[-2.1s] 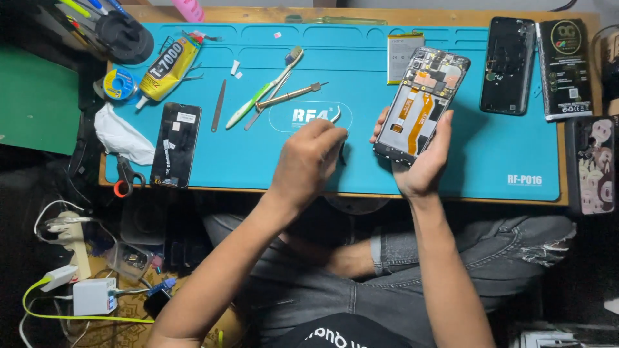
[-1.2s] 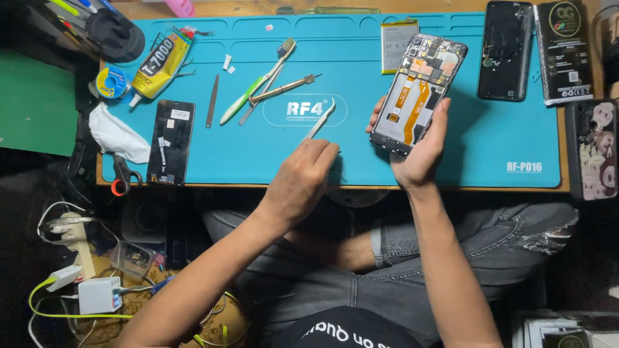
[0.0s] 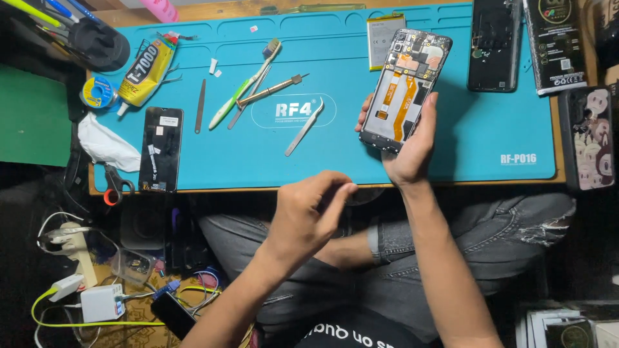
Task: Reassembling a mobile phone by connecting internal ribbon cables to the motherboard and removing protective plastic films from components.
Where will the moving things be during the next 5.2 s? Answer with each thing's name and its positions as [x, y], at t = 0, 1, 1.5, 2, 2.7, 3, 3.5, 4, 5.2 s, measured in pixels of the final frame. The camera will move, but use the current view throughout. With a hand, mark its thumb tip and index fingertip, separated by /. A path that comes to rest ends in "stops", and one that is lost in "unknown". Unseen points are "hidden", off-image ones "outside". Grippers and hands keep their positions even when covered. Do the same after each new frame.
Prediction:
opened phone chassis with orange ribbon cables: [405, 90] [404, 88] [399, 92] [399, 100] [375, 88] [361, 85] [355, 88] [356, 90] [387, 81]
curved metal tweezers: [305, 130] [305, 130] [305, 130] [314, 122] [353, 134] [342, 128] [339, 139] [343, 138] [367, 135]
left hand: [349, 186]/[354, 185] [349, 199]/[353, 197] [342, 172]/[342, 169] [326, 127]/[311, 112] [366, 132]/[362, 131] [359, 122]/[354, 128] [360, 131]/[357, 133] [363, 135]/[358, 137] [379, 136]/[373, 136]
right hand: [440, 94]/[390, 79] [441, 91]/[387, 76] [435, 92]/[385, 77] [433, 96]/[385, 81] [397, 117]/[394, 68] [375, 139]/[388, 71] [378, 139]/[380, 77] [380, 142]/[379, 81] [410, 110]/[405, 70]

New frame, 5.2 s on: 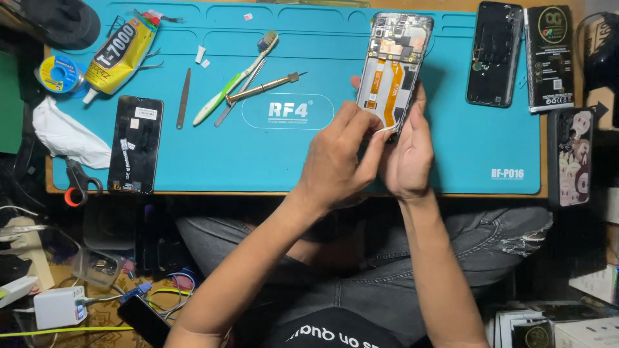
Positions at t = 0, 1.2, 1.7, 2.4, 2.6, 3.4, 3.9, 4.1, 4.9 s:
opened phone chassis with orange ribbon cables: [393, 76] [396, 79] [391, 80] [394, 79] [395, 78] [397, 78] [393, 75] [390, 73] [373, 78]
curved metal tweezers: [377, 133] [383, 136] [385, 133] [384, 135] [384, 133] [361, 102] [376, 126] [377, 123] [392, 124]
left hand: [384, 133]/[377, 133] [387, 137]/[379, 138] [385, 132]/[377, 130] [389, 138]/[380, 136] [389, 135]/[379, 136] [370, 100]/[361, 99] [390, 130]/[385, 127] [388, 132]/[381, 130] [383, 125]/[382, 113]
right hand: [414, 108]/[412, 66] [421, 99]/[405, 68] [417, 99]/[401, 68] [420, 97]/[391, 72] [421, 99]/[394, 72] [422, 96]/[415, 65] [417, 95]/[400, 62] [406, 101]/[385, 60] [396, 92]/[395, 57]

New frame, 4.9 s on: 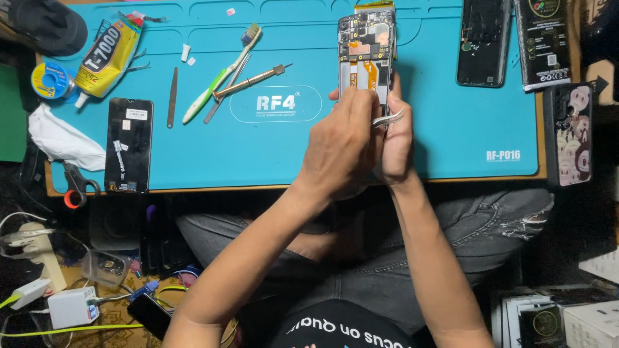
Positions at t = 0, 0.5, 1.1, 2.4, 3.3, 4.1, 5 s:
opened phone chassis with orange ribbon cables: [365, 73] [372, 73] [372, 74] [364, 73] [392, 74] [387, 69] [389, 66]
curved metal tweezers: [384, 120] [375, 124] [380, 120] [386, 117] [286, 128] [341, 173] [333, 182]
left hand: [376, 120]/[374, 109] [387, 135]/[383, 119] [380, 124]/[376, 118] [365, 104]/[375, 100] [320, 121]/[315, 121] [353, 193]/[353, 169] [338, 189]/[345, 185]
right hand: [388, 87]/[386, 51] [401, 78]/[386, 52] [400, 81]/[390, 54] [394, 99]/[387, 65] [424, 87]/[387, 66] [421, 82]/[381, 59] [418, 85]/[378, 54]

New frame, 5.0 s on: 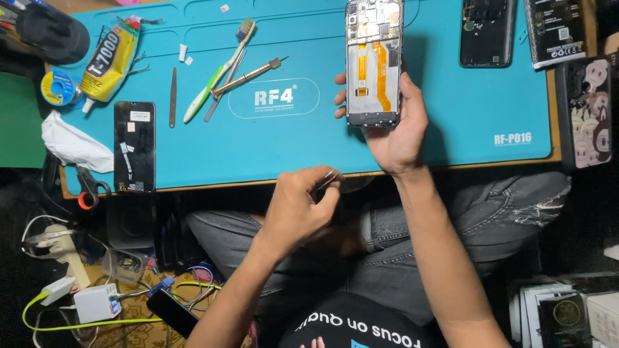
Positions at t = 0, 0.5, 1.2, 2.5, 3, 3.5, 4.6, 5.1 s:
opened phone chassis with orange ribbon cables: [373, 60] [371, 61] [371, 62] [361, 75] [358, 79] [354, 83] [349, 81] [357, 79]
curved metal tweezers: [326, 182] [327, 184] [322, 183] [321, 140] [349, 114] [352, 113] [336, 108] [348, 93]
left hand: [331, 189]/[338, 184] [348, 195]/[341, 191] [338, 189]/[340, 186] [330, 141]/[332, 127] [360, 109]/[355, 108] [362, 111]/[356, 111] [352, 102]/[348, 105] [363, 105]/[355, 91]
right hand: [403, 77]/[363, 48] [401, 77]/[361, 48] [402, 76]/[360, 49] [389, 91]/[366, 47] [388, 97]/[372, 59] [374, 100]/[369, 51] [375, 102]/[372, 63] [391, 98]/[381, 57]

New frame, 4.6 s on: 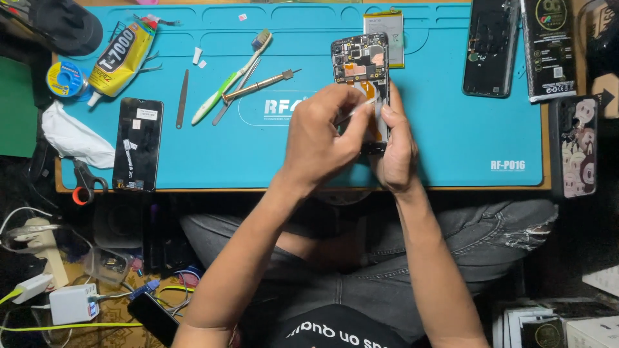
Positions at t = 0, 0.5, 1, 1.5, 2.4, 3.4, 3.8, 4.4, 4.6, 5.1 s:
opened phone chassis with orange ribbon cables: [364, 87] [372, 86] [366, 81] [355, 77] [362, 80] [362, 79] [362, 80] [373, 90] [376, 89] [381, 83]
curved metal tweezers: [352, 112] [365, 99] [382, 97] [375, 86] [368, 90] [373, 71] [366, 62] [318, 92] [324, 117] [335, 191]
left hand: [368, 107]/[364, 109] [378, 110]/[372, 96] [375, 105]/[381, 95] [369, 100]/[368, 82] [378, 96]/[380, 94] [363, 87]/[362, 61] [358, 76]/[356, 54] [335, 97]/[332, 74] [331, 134]/[342, 146] [352, 189]/[353, 189]
right hand: [389, 109]/[387, 71] [404, 105]/[396, 66] [395, 113]/[388, 74] [381, 106]/[369, 78] [388, 105]/[377, 80] [384, 107]/[363, 75] [383, 103]/[357, 74] [402, 100]/[366, 78] [409, 95]/[371, 77] [413, 91]/[372, 72]

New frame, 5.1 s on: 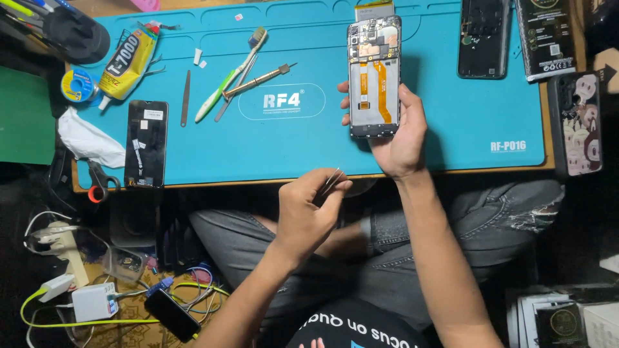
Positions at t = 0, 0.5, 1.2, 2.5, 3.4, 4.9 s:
opened phone chassis with orange ribbon cables: [374, 76] [375, 75] [376, 75] [365, 85] [346, 102] [382, 80]
curved metal tweezers: [330, 185] [341, 187] [336, 189] [299, 97] [258, 116] [258, 116]
left hand: [347, 182]/[348, 183] [350, 188]/[344, 194] [343, 194]/[345, 176] [299, 99]/[302, 88] [336, 86]/[333, 84] [349, 122]/[347, 121]
right hand: [405, 82]/[365, 65] [407, 80]/[365, 64] [405, 85]/[365, 57] [395, 93]/[367, 60] [355, 106]/[351, 67] [407, 85]/[386, 54]

